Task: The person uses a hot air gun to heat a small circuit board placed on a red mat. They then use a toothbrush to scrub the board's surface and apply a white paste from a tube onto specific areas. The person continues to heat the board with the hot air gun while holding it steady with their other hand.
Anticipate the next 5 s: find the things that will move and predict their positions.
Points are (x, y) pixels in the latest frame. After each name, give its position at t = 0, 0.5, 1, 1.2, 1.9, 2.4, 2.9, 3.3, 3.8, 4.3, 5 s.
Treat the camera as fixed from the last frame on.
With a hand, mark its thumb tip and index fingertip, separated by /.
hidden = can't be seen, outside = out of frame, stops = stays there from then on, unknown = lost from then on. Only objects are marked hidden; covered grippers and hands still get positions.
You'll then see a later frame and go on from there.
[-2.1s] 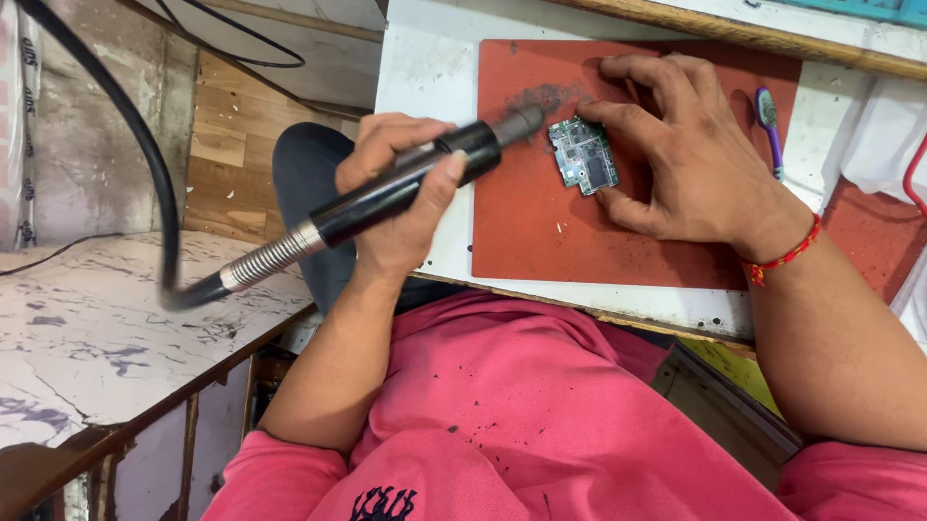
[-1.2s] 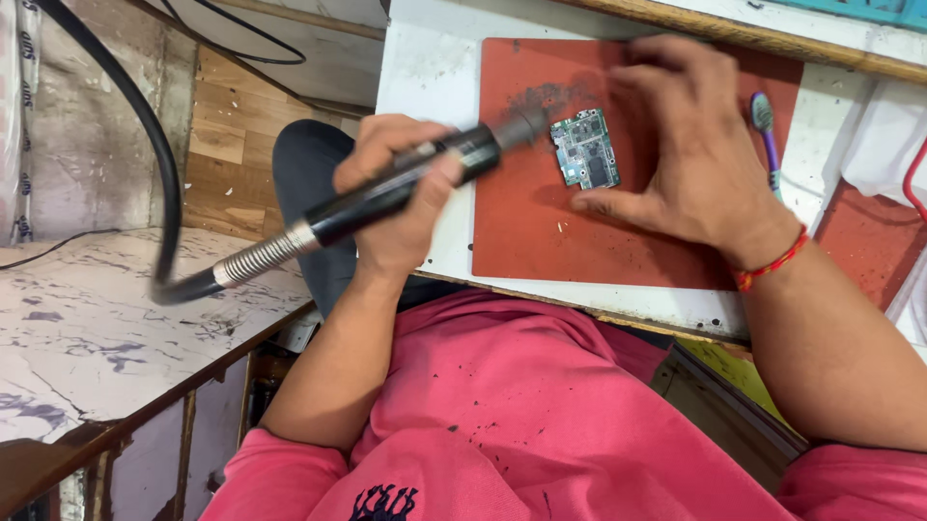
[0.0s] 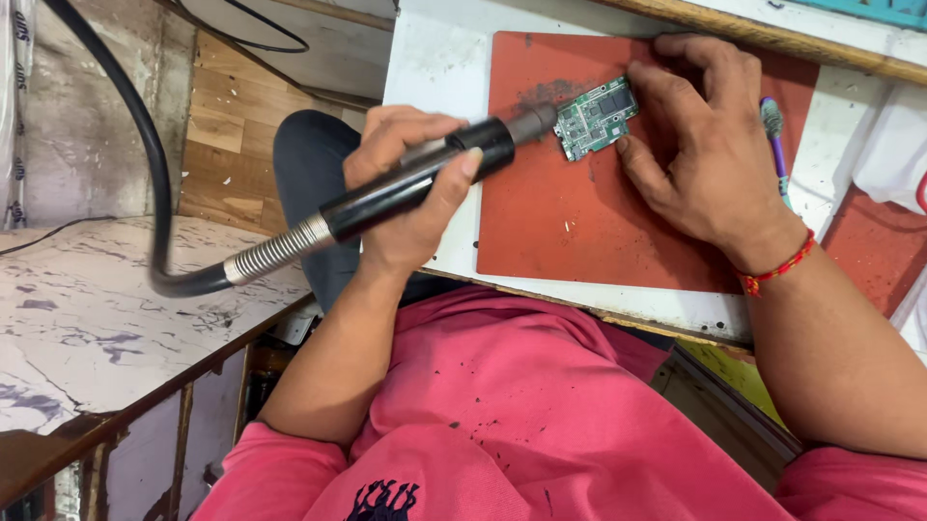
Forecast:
black hot air gun: (406, 187) (400, 181) (412, 185) (419, 184) (423, 190) (430, 202) (423, 205) (407, 188) (416, 196) (420, 203) (423, 202)
small green circuit board: (595, 119) (592, 122) (580, 136) (577, 144) (572, 149) (578, 135) (592, 119) (597, 118) stops
left hand: (479, 157)/(457, 131) (469, 150)/(448, 122) (483, 159)/(462, 138) (493, 162)/(471, 132) (501, 175)/(481, 145) (506, 191)/(490, 155) (500, 199)/(482, 160) (478, 175)/(464, 153) (491, 180)/(471, 150) (493, 196)/(480, 159) (500, 190)/(484, 154)
right hand: (626, 140)/(638, 76) (626, 143)/(629, 80) (618, 154)/(616, 93) (619, 154)/(612, 101) (617, 160)/(614, 113) (617, 144)/(618, 99) (626, 142)/(629, 76) (612, 153)/(613, 86) (628, 143)/(621, 82) (631, 146)/(618, 82) (636, 146)/(620, 84)

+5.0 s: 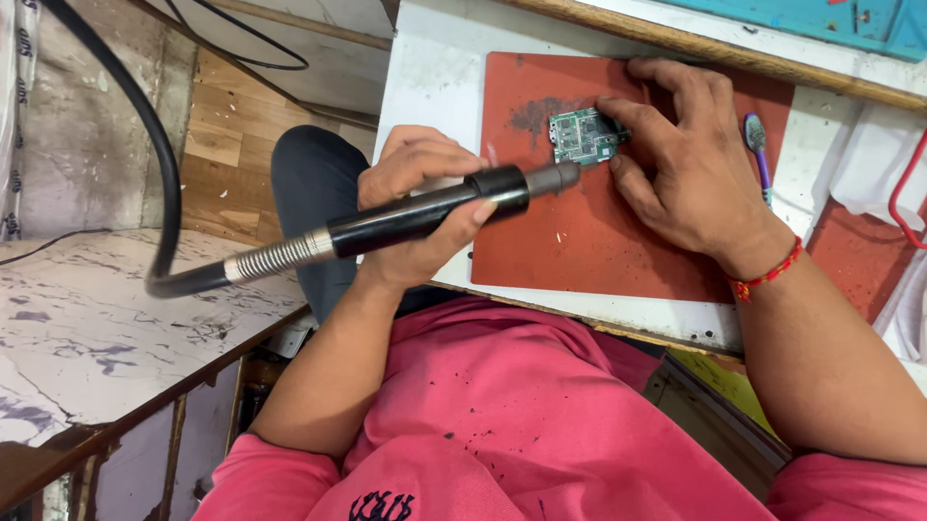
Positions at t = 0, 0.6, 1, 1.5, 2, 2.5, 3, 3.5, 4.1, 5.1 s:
black hot air gun: (417, 216) (399, 191) (422, 215) (410, 202) (408, 203) (406, 200) (398, 197) (402, 203) (405, 205) (399, 194)
small green circuit board: (587, 135) (584, 143) (584, 139) (567, 162) (562, 152) (573, 137) (576, 131) (576, 131) (580, 126) (578, 143)
left hand: (491, 205)/(476, 170) (464, 162)/(446, 138) (493, 202)/(477, 171) (482, 179)/(462, 154) (479, 178)/(460, 153) (475, 178)/(456, 150) (466, 172)/(447, 149) (475, 182)/(459, 160) (473, 186)/(459, 170) (458, 164)/(443, 145)
right hand: (622, 162)/(605, 104) (615, 165)/(603, 104) (627, 147)/(624, 103) (607, 168)/(604, 119) (600, 166)/(608, 120) (609, 154)/(623, 111) (616, 146)/(626, 106) (614, 146)/(625, 106) (618, 141)/(626, 101) (595, 173)/(598, 106)

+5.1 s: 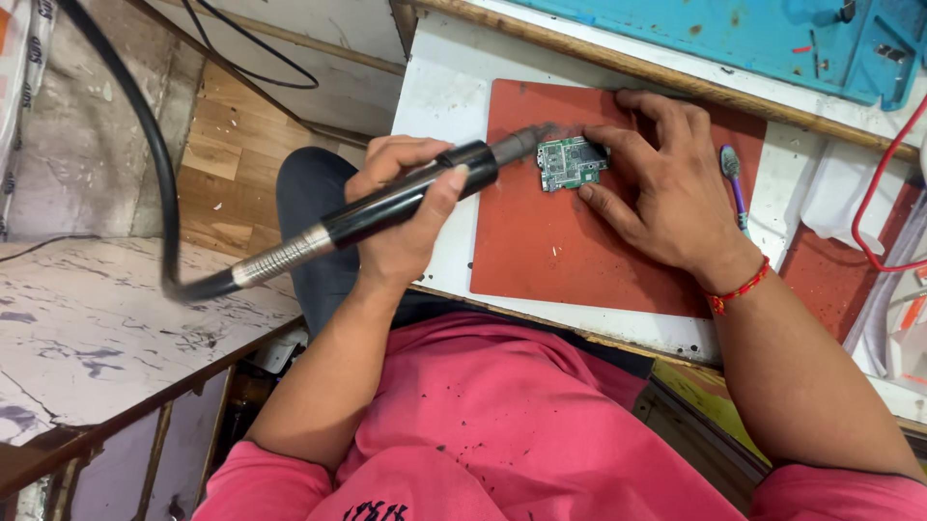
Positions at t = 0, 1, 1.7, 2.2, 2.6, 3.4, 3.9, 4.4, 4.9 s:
black hot air gun: (401, 201) (399, 205) (400, 203) (409, 206) (414, 215) (393, 205) (397, 214) (408, 220) (417, 221)
small green circuit board: (571, 162) (562, 169) (555, 174) (559, 166) (559, 165) (575, 148) (575, 146) (577, 149) (573, 158)
left hand: (459, 176)/(445, 158) (465, 180)/(445, 162) (465, 179)/(448, 158) (477, 196)/(458, 171) (481, 200)/(464, 181) (458, 180)/(441, 163) (464, 196)/(450, 172) (474, 206)/(461, 182) (483, 210)/(469, 184)
right hand: (587, 191)/(591, 128) (603, 178)/(599, 135) (596, 183)/(597, 147) (598, 177)/(600, 135) (598, 178)/(595, 136) (618, 164)/(617, 128) (618, 162)/(615, 126) (620, 165)/(616, 123) (615, 171)/(609, 129)

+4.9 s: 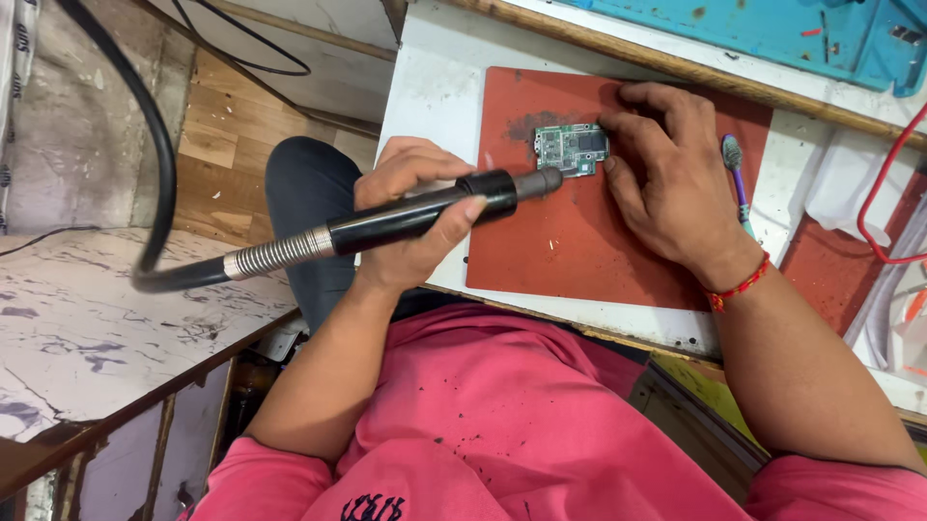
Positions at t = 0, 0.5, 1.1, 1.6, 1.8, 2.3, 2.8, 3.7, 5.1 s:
left hand: (478, 204)/(464, 177) (473, 202)/(457, 179) (476, 196)/(460, 174) (487, 205)/(469, 174) (473, 195)/(459, 169) (472, 203)/(458, 173) (495, 218)/(480, 184) (486, 200)/(471, 175) (482, 207)/(464, 179)
right hand: (614, 162)/(607, 118) (599, 174)/(598, 127) (599, 173)/(601, 130) (594, 179)/(593, 130) (596, 179)/(595, 136) (610, 161)/(612, 120) (597, 183)/(596, 136) (598, 185)/(594, 139) (615, 161)/(615, 121)

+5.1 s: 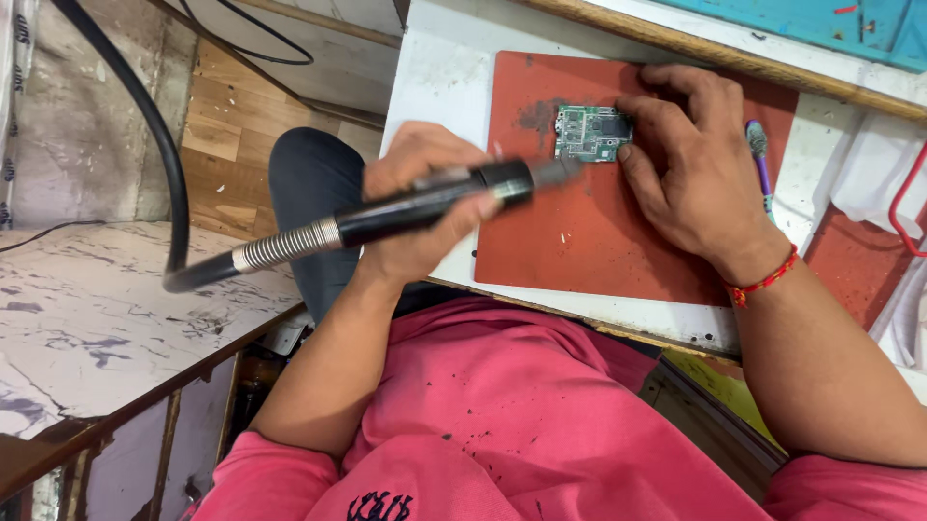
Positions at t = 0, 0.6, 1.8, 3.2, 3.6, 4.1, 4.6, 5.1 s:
small green circuit board: (592, 133) (597, 125) (588, 137) (575, 151) (574, 153) (579, 137) (574, 147) (581, 150)
left hand: (492, 200)/(474, 170) (486, 186)/(469, 166) (482, 183)/(463, 163) (485, 177)/(469, 155) (499, 205)/(484, 173) (492, 194)/(471, 164) (476, 180)/(459, 164) (483, 187)/(466, 170)
right hand: (629, 151)/(631, 110) (631, 144)/(637, 102) (622, 155)/(625, 115) (614, 164)/(616, 122) (614, 168)/(615, 123) (619, 157)/(628, 117) (614, 162)/(617, 115) (624, 165)/(628, 123)

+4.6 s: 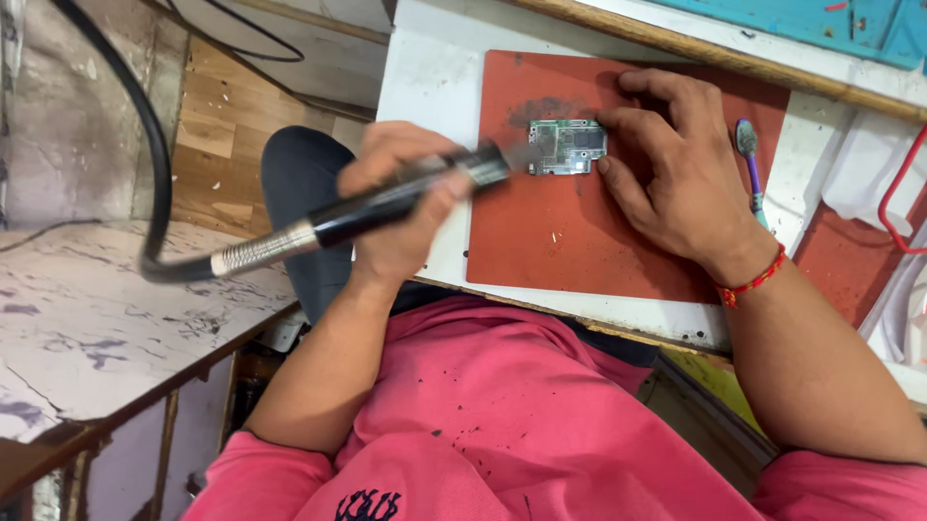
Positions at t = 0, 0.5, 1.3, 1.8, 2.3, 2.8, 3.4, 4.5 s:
black hot air gun: (400, 200) (410, 207) (401, 200) (418, 210) (409, 214) (406, 210) (416, 215) (429, 228)
small green circuit board: (566, 146) (573, 150) (568, 161) (564, 165) (577, 140) (584, 134) (573, 141) (574, 145)
left hand: (467, 181)/(450, 165) (475, 188)/(458, 172) (471, 183)/(453, 156) (489, 208)/(470, 181) (480, 211)/(462, 179) (481, 196)/(456, 170) (494, 209)/(472, 175) (507, 229)/(490, 187)
right hand: (606, 161)/(608, 115) (616, 164)/(619, 123) (604, 183)/(602, 138) (601, 185)/(601, 134) (613, 158)/(627, 120) (622, 151)/(629, 112) (610, 155)/(624, 120) (612, 160)/(624, 122)

